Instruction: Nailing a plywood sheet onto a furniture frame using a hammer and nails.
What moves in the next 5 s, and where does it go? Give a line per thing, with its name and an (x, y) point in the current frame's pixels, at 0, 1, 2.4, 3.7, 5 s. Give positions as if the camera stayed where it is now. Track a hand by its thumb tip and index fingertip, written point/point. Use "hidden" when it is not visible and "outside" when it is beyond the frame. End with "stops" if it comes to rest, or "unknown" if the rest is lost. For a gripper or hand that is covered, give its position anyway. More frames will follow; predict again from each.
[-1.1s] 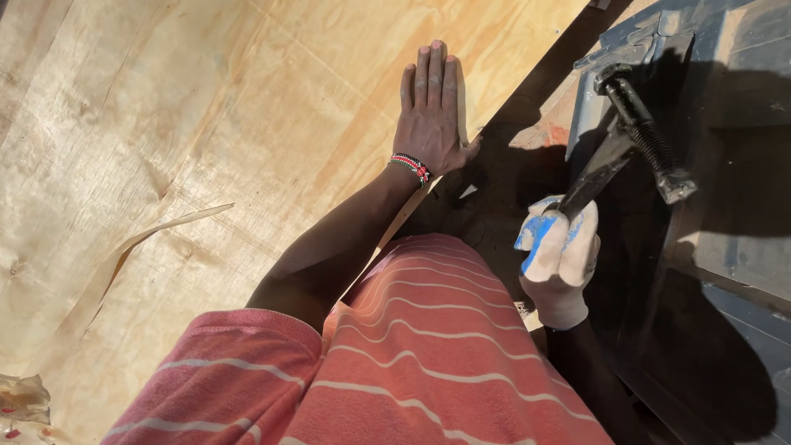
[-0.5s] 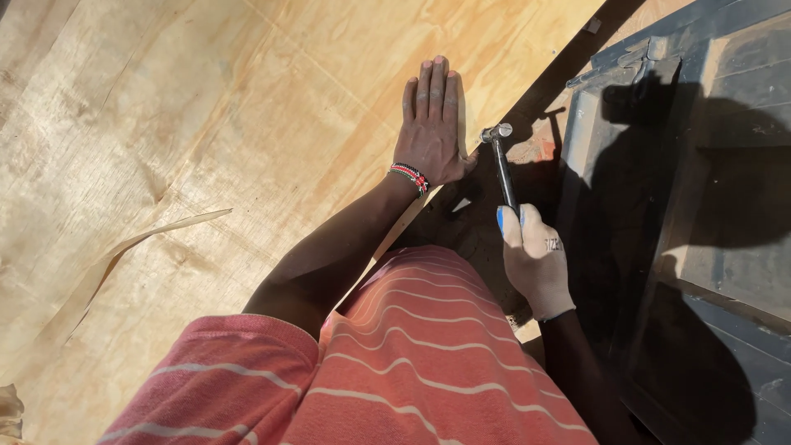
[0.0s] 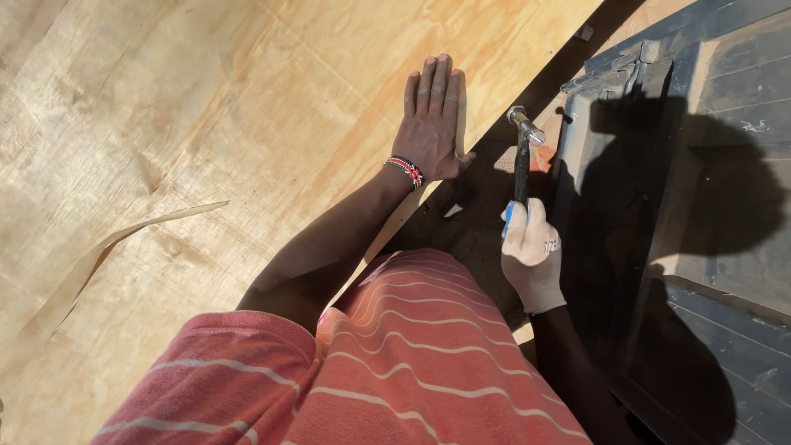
black metal hammer: (523, 161) (530, 245) (466, 214) (469, 195) (464, 195)
left hand: (477, 152)/(453, 72) outside (439, 180)/(438, 178) (426, 162)/(442, 144) (395, 146)/(414, 126)
right hand: (509, 207)/(513, 202) (525, 282)/(510, 305) (471, 256)/(478, 265) (468, 237)/(487, 256) (479, 241)/(486, 235)

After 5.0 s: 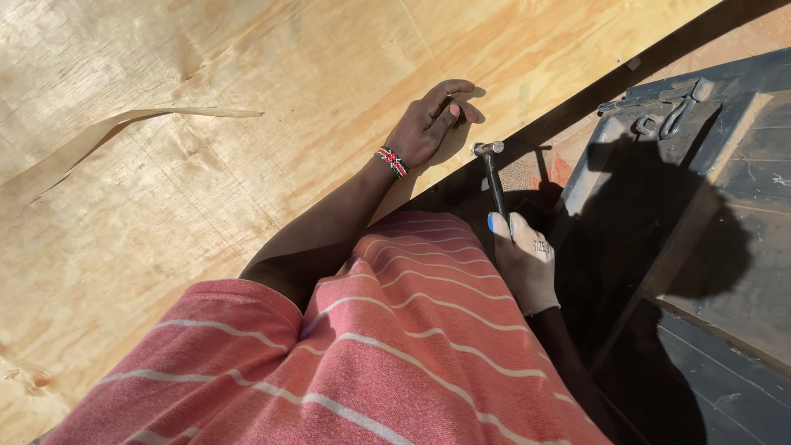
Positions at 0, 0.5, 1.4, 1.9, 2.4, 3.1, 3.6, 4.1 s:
black metal hammer: (493, 179) (336, 78) hidden hidden (307, 90) (306, 102) (302, 111) (296, 114)
bunch of small nails: outside outside hidden hidden outside hidden hidden (38, 257)
left hand: (460, 104)/(478, 93) (123, 190)/(109, 178) unknown
right hand: (496, 226)/(501, 224) (363, 137)/(378, 132) unknown

